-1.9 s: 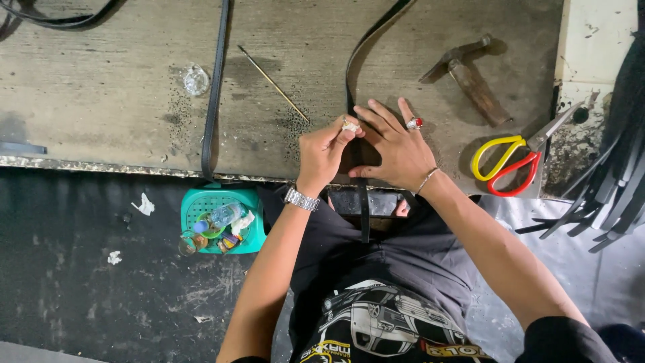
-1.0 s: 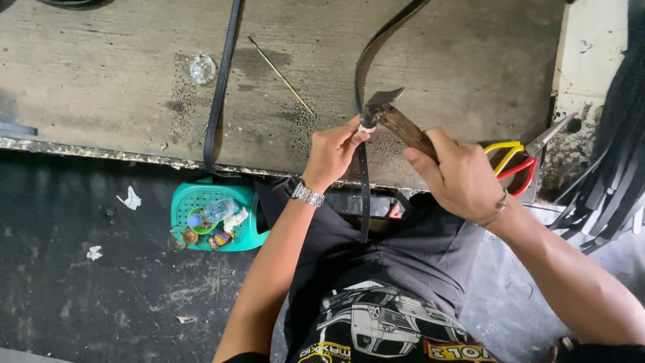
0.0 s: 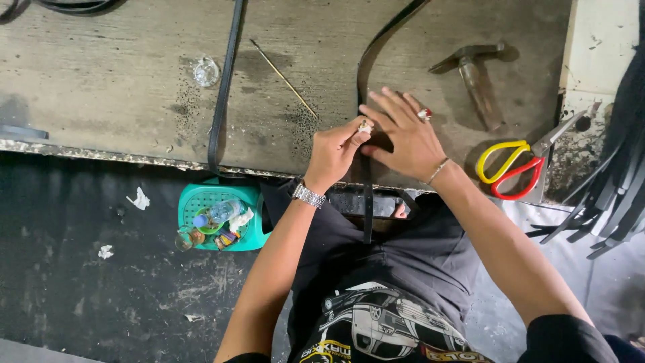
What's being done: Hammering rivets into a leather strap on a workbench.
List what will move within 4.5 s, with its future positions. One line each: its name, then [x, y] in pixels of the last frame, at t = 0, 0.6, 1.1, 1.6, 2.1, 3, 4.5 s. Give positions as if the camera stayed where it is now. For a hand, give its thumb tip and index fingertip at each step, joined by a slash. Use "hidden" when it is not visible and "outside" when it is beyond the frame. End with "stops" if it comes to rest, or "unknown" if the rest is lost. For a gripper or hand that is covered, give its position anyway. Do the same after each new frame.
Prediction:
left hand: [366, 133]/[368, 120] [357, 122]/[362, 115] [360, 122]/[365, 116] [363, 123]/[367, 117] [363, 124]/[367, 117] [366, 134]/[371, 120] [372, 134]/[374, 123]
right hand: [362, 149]/[362, 106] [356, 167]/[365, 125] [354, 167]/[366, 125] [355, 168]/[366, 126] [354, 167]/[367, 127] [463, 99]/[499, 80] [464, 106]/[485, 94]

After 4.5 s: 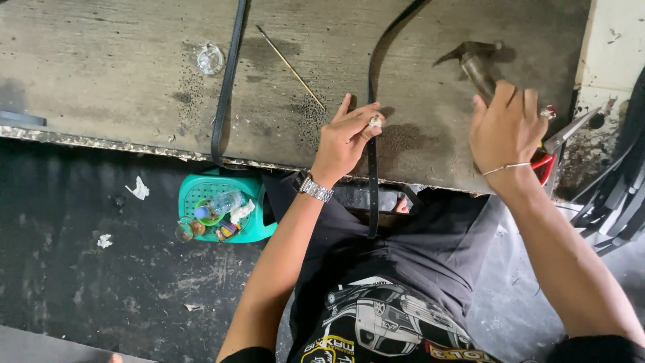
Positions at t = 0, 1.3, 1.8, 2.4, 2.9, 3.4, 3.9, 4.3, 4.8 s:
hammer with wooden handle: [481, 79] [485, 83] [485, 83] [482, 75] [429, 108] [475, 78] [481, 86] stops
metal punch wrapped in white tape: [375, 122] [360, 111] [368, 116] [371, 119] [373, 118] [373, 118] [367, 120] [334, 166] [359, 187]
left hand: [381, 128]/[383, 117] [364, 114]/[366, 106] [372, 120]/[372, 112] [376, 126]/[374, 114] [377, 124]/[377, 114] [375, 124]/[376, 114] [373, 121]/[373, 117] [329, 162]/[343, 184] [354, 183]/[368, 194]
right hand: [476, 100]/[499, 89] [364, 158]/[372, 118] [364, 159]/[374, 120] [469, 90]/[494, 92] [431, 136]/[443, 126] [466, 96]/[492, 83] [362, 143]/[367, 109] [362, 144]/[370, 101] [369, 136]/[369, 103]

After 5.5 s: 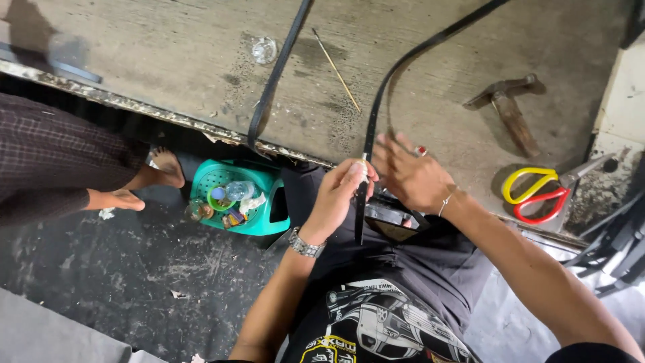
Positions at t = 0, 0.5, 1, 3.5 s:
metal punch wrapped in white tape: [363, 169] [359, 169] [360, 177] [410, 126]
black leather strap: [379, 96] [381, 99] [396, 97] [442, 142]
left hand: [360, 165]/[373, 174] [356, 163]/[368, 174] [361, 168]/[374, 182] [194, 88]/[189, 77]
right hand: [382, 177]/[375, 156] [370, 208]/[376, 160] [369, 220]/[362, 218] outside/[644, 183]

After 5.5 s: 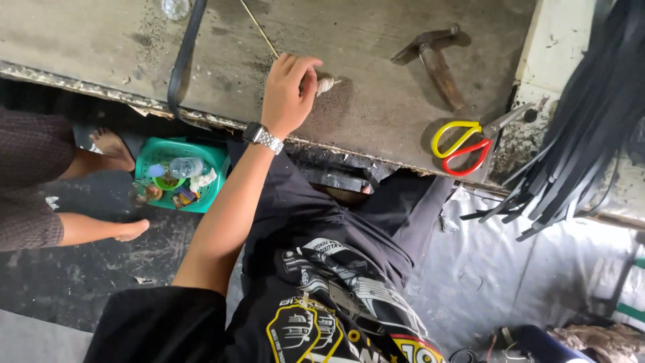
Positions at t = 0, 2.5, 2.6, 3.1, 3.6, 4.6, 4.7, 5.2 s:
black leather strap: hidden hidden hidden [619, 191] [624, 180] [419, 77] [413, 76] [370, 37]
left hand: [312, 74]/[321, 67] [320, 78]/[325, 73] [322, 78]/[327, 75] [317, 78]/[323, 73] [317, 78]/[321, 72] [357, 160]/[343, 179] [353, 160]/[338, 177] [336, 143]/[345, 157]

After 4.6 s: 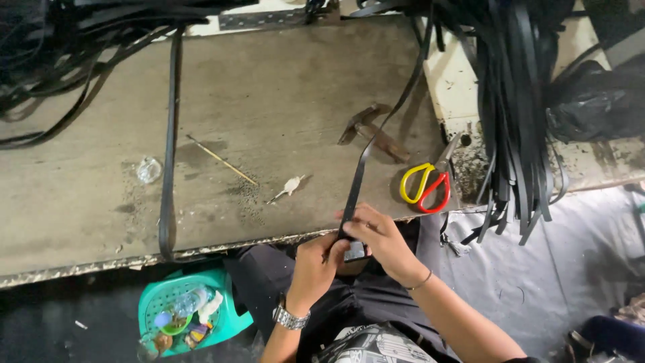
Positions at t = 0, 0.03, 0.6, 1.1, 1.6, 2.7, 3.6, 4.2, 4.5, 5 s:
metal punch wrapped in white tape: [291, 186] [291, 186] [291, 186] [291, 186] [291, 186] [308, 185] [303, 193] [308, 198] stops
black leather strap: [364, 157] [359, 158] [316, 139] [308, 139] [307, 145] stops
left hand: [344, 240]/[340, 260] [341, 242]/[334, 261] [321, 231]/[333, 239] [329, 230]/[333, 247] [299, 205]/[295, 212] [313, 188]/[307, 175] [313, 191]/[309, 183] [319, 193]/[320, 187] stops
right hand: [347, 223]/[335, 215] [345, 220]/[332, 213] [312, 85]/[316, 72] [316, 200]/[310, 172] [314, 206]/[311, 173] [323, 187]/[319, 179] [326, 186]/[328, 188] stops

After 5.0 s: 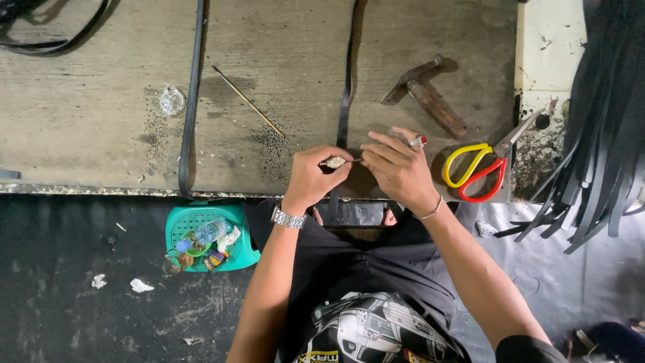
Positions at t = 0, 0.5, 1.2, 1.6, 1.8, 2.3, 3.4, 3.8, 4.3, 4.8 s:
metal punch wrapped in white tape: [336, 162] [337, 159] [331, 164] [335, 161] [333, 162] [336, 160] [338, 148] [342, 152] [338, 152] [341, 157]
left hand: [352, 161]/[351, 157] [353, 164]/[348, 148] [354, 165]/[342, 167] [353, 164]/[353, 154] [355, 166]/[350, 162] [356, 163]/[351, 154] [336, 151]/[340, 138] [343, 154]/[344, 147] [341, 157]/[343, 144] [353, 164]/[349, 147]

